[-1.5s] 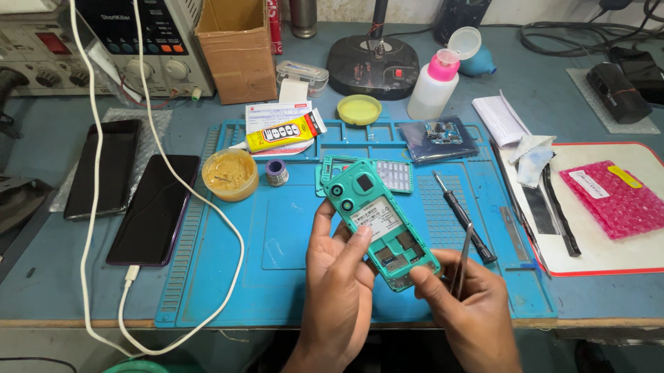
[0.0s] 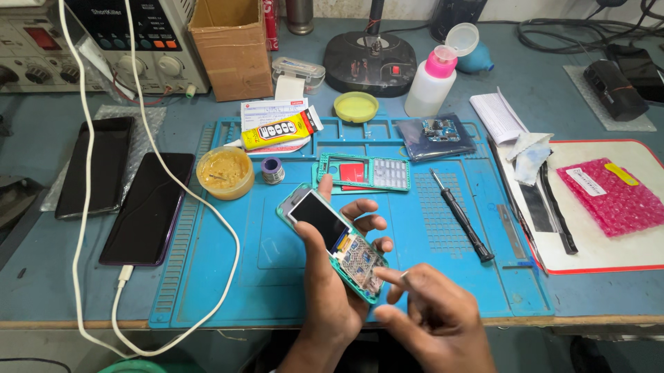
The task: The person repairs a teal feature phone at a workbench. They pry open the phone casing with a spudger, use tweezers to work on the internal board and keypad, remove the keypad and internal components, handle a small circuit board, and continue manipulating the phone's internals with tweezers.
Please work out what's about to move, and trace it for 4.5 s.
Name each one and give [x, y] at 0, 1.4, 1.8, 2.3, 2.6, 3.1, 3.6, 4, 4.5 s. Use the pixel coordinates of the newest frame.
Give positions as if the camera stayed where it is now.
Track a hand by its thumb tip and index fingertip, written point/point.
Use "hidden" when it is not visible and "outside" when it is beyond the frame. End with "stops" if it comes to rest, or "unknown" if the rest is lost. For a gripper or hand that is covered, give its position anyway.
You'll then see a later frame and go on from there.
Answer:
teal feature phone: [334, 242] [360, 253] [361, 254] [341, 252] stops
metal tweezers: hidden [480, 278] [466, 266] [480, 280] [470, 306] [470, 306] [488, 308] [490, 309] [489, 319]
silver keypad dome sheet: [360, 266] [368, 287] [369, 288] [367, 276] [368, 272] [370, 270] [372, 271] [370, 272] [372, 280]
left hand: [293, 229]/[327, 181] [307, 212]/[373, 199] [310, 213]/[373, 199] [286, 234]/[335, 199] [285, 240]/[329, 198] [287, 245]/[325, 204] [289, 250]/[322, 206] [282, 251]/[321, 206] [275, 252]/[329, 196]
right hand: [385, 307]/[384, 278] [468, 272]/[469, 267] [467, 260]/[461, 258] [465, 276]/[475, 264] [443, 298]/[440, 288] [442, 295]/[440, 283] [460, 296]/[458, 286] [462, 294]/[458, 288] [457, 306]/[456, 301]

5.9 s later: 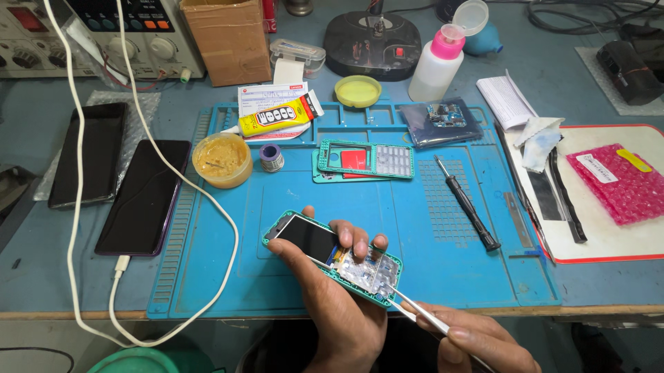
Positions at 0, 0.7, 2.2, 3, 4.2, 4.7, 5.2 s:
teal feature phone: [333, 258] [330, 259] [338, 258] [345, 247] [352, 240] [356, 237] [353, 222]
metal tweezers: [441, 326] [442, 324] [434, 322] [506, 289] [474, 251] [460, 240] [463, 228]
silver keypad dome sheet: [367, 274] [365, 274] [372, 273] [372, 282] [375, 272] [369, 265] [368, 251]
left hand: [268, 249]/[317, 213] [263, 252]/[313, 215] [270, 247]/[321, 210] [277, 229]/[341, 173] [292, 211]/[351, 171] [319, 201]/[354, 180] [313, 190]/[341, 157]
right hand: [449, 336]/[460, 321] [448, 333]/[461, 322] [446, 334]/[458, 323] [491, 285]/[486, 277] [473, 249]/[460, 238] [442, 239]/[435, 223] [446, 231]/[443, 211]

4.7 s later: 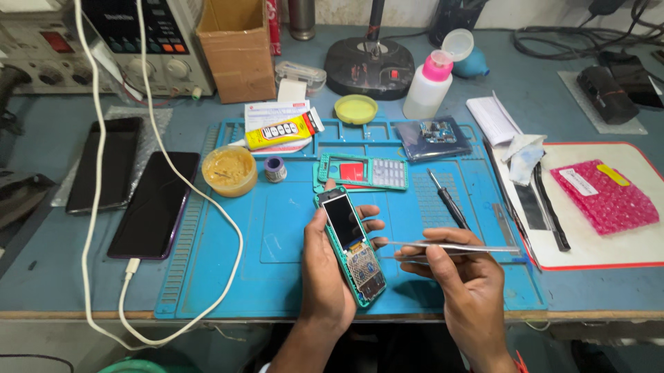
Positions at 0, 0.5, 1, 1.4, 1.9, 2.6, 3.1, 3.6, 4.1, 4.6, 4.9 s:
teal feature phone: [352, 246] [349, 230] [360, 214] [371, 214] [371, 218] [373, 223] [364, 221] [362, 220] [366, 221] [364, 224] [362, 229]
metal tweezers: [451, 249] [454, 237] [453, 227] [455, 226] [456, 231] [456, 233] [460, 233] [472, 237] [469, 238] [442, 281] [460, 318]
silver keypad dome sheet: [364, 273] [363, 259] [361, 241] [367, 241] [369, 247] [372, 252] [367, 246] [366, 245] [375, 243] [371, 249] [370, 252]
left hand: [316, 211]/[350, 191] [310, 199]/[338, 168] [335, 193]/[370, 174] [346, 192]/[380, 179] [343, 196]/[382, 181] [344, 200]/[382, 184] [334, 200]/[368, 182] [334, 200]/[364, 188] [333, 203]/[361, 182] [333, 205]/[361, 185] [332, 210]/[351, 184]
right hand: [434, 248]/[428, 232] [438, 239]/[435, 221] [443, 231]/[440, 212] [446, 228]/[438, 219] [452, 233]/[441, 225] [452, 235]/[454, 227] [460, 236]/[458, 221] [474, 238]/[463, 224] [470, 239]/[464, 222] [431, 281]/[444, 271] [450, 311]/[471, 308]

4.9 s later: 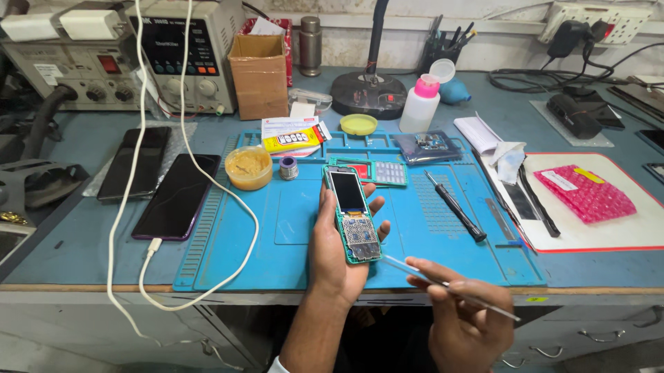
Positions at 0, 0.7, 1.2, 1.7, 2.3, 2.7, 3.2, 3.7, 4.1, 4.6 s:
metal tweezers: [451, 288] [426, 295] [426, 296] [426, 297] [416, 301] [413, 304] [462, 259] [391, 239] [386, 252] [377, 252]
left hand: [324, 193]/[342, 173] [324, 194]/[339, 172] [324, 195]/[337, 172] [324, 194]/[337, 173] [321, 194]/[338, 174] [322, 193]/[336, 174] [321, 193]/[331, 170] [329, 190]/[330, 165] [329, 190]/[329, 166] [333, 190]/[340, 167]
right hand: [441, 282]/[461, 277] [416, 291]/[435, 285] [416, 291]/[435, 286] [415, 292]/[435, 286] [402, 295]/[424, 296] [398, 295]/[417, 299] [453, 257]/[448, 245] [363, 263]/[369, 241] [364, 261]/[368, 247] [364, 256]/[372, 250]

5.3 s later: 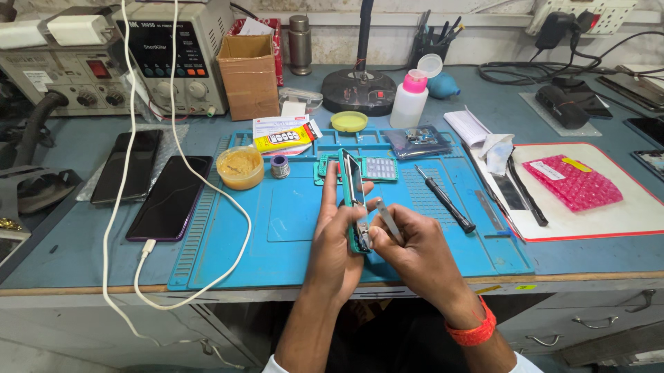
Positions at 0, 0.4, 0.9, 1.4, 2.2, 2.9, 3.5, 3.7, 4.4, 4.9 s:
metal tweezers: [389, 222] [403, 203] [429, 201] [414, 189] stops
silver keypad dome sheet: [363, 235] [359, 229] [356, 227] [354, 227] [357, 225] [362, 227] [366, 225] [363, 226] [361, 220] [362, 217]
left hand: [357, 209]/[335, 165] [356, 220]/[334, 165] [349, 220]/[328, 169] [339, 195]/[326, 165] [357, 216]/[333, 164] [359, 220]/[333, 165] [356, 226]/[338, 168] [354, 229]/[336, 170] [349, 232]/[338, 170] [347, 232]/[333, 169]
right hand: [371, 230]/[374, 235] [378, 217]/[378, 210] [432, 213]/[437, 183] [350, 257]/[357, 228] [362, 232]/[364, 233] [371, 221]/[369, 226] [375, 223]/[372, 222] [375, 224]/[373, 225] [375, 218]/[377, 221] [379, 211]/[380, 218]

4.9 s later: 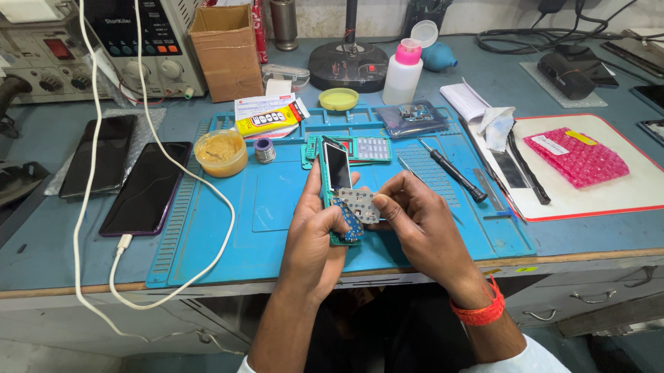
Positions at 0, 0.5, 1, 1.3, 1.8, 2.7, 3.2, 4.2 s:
teal feature phone: [339, 192] [345, 188] [345, 190] [337, 189] [348, 190] [361, 193] [357, 194] [348, 188]
silver keypad dome sheet: [359, 204] [365, 201] [361, 205] [351, 205] [362, 197] [377, 183] [372, 181] [350, 211]
left hand: [344, 221]/[327, 154] [351, 215]/[335, 151] [355, 212]/[334, 152] [353, 206]/[327, 150] [359, 218]/[335, 151] [366, 224]/[364, 161] [360, 196]/[351, 153] [340, 197]/[338, 148]
right hand: [377, 197]/[378, 205] [381, 192]/[382, 198] [377, 202]/[376, 201] [362, 224]/[361, 206] [377, 197]/[375, 199] [395, 183]/[397, 182] [390, 188]/[402, 168] [367, 234]/[360, 221]

